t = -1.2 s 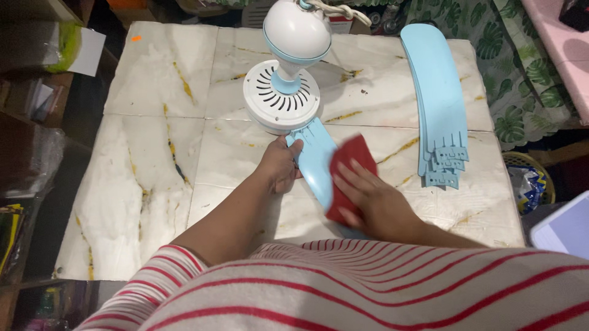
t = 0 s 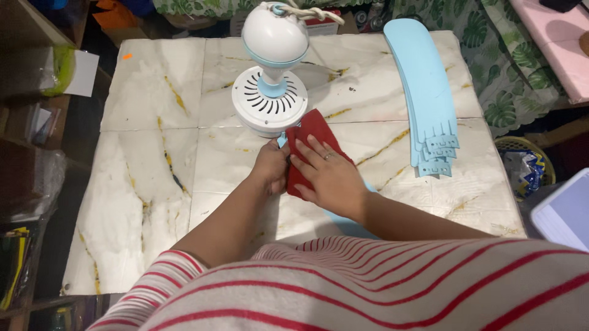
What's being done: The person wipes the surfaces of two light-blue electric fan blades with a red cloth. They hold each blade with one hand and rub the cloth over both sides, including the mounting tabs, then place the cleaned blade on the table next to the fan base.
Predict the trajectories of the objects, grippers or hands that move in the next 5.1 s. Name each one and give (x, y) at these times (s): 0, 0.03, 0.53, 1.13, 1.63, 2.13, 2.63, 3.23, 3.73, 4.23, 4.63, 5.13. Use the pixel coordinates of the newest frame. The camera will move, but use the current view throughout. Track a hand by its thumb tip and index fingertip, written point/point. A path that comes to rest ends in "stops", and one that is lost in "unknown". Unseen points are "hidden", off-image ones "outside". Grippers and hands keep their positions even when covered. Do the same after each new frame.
red cloth: (311, 147) (312, 147) (344, 188) (338, 177) (316, 146) (420, 219) (312, 148) (335, 154) (381, 128) (540, 50) (440, 144) (386, 174)
white fan with attached light-blue blade: (271, 105) (271, 104) (271, 105) (269, 106) (270, 106) (268, 106) (269, 107) (259, 117) (283, 122) (290, 108) (291, 127) (300, 128)
left hand: (292, 140)/(296, 135) (291, 141)/(296, 135) (290, 142)/(298, 137) (286, 141)/(295, 138) (288, 139)/(295, 135) (288, 140)/(295, 136) (287, 140)/(294, 136) (296, 138)/(299, 138) (346, 159)/(357, 82) (341, 100)/(372, 61) (354, 128)/(380, 84) (426, 192)/(420, 107)
right hand: (303, 191)/(296, 158) (301, 190)/(295, 157) (332, 228)/(331, 170) (331, 220)/(319, 182) (302, 181)/(303, 140) (408, 262)/(398, 230) (293, 188)/(294, 139) (333, 175)/(315, 143) (359, 153)/(346, 146) (525, 78)/(520, 45) (507, 106)/(446, 95) (414, 112)/(379, 105)

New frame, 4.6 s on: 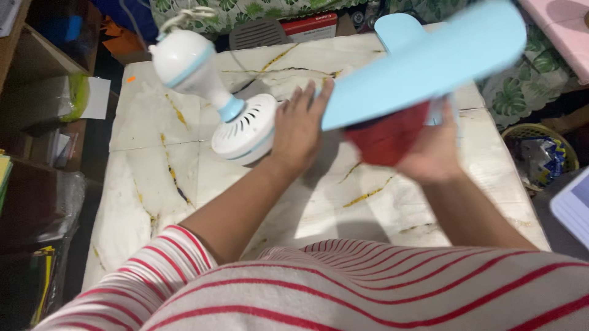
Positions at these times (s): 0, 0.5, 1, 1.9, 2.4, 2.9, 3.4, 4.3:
red cloth: (388, 136) (349, 169) (382, 162) (424, 171) (490, 134) (416, 168) (450, 145) (389, 200)
white fan with attached light-blue blade: (248, 129) (257, 129) (254, 126) (251, 126) (248, 127) (223, 113) (230, 108) (255, 57)
left hand: (312, 126)/(328, 82) (375, 183)/(366, 101) (374, 167)/(361, 102) (366, 172)/(361, 114) (358, 179)/(357, 119) (378, 183)/(372, 124) (312, 118)/(265, 141) (302, 85)/(292, 91)
right hand: (445, 94)/(389, 88) (371, 107)/(338, 102) (385, 151)/(372, 109) (446, 103)/(389, 105) (470, 116)/(446, 104) (413, 142)/(408, 141) (442, 122)/(440, 111) (368, 214)/(376, 194)

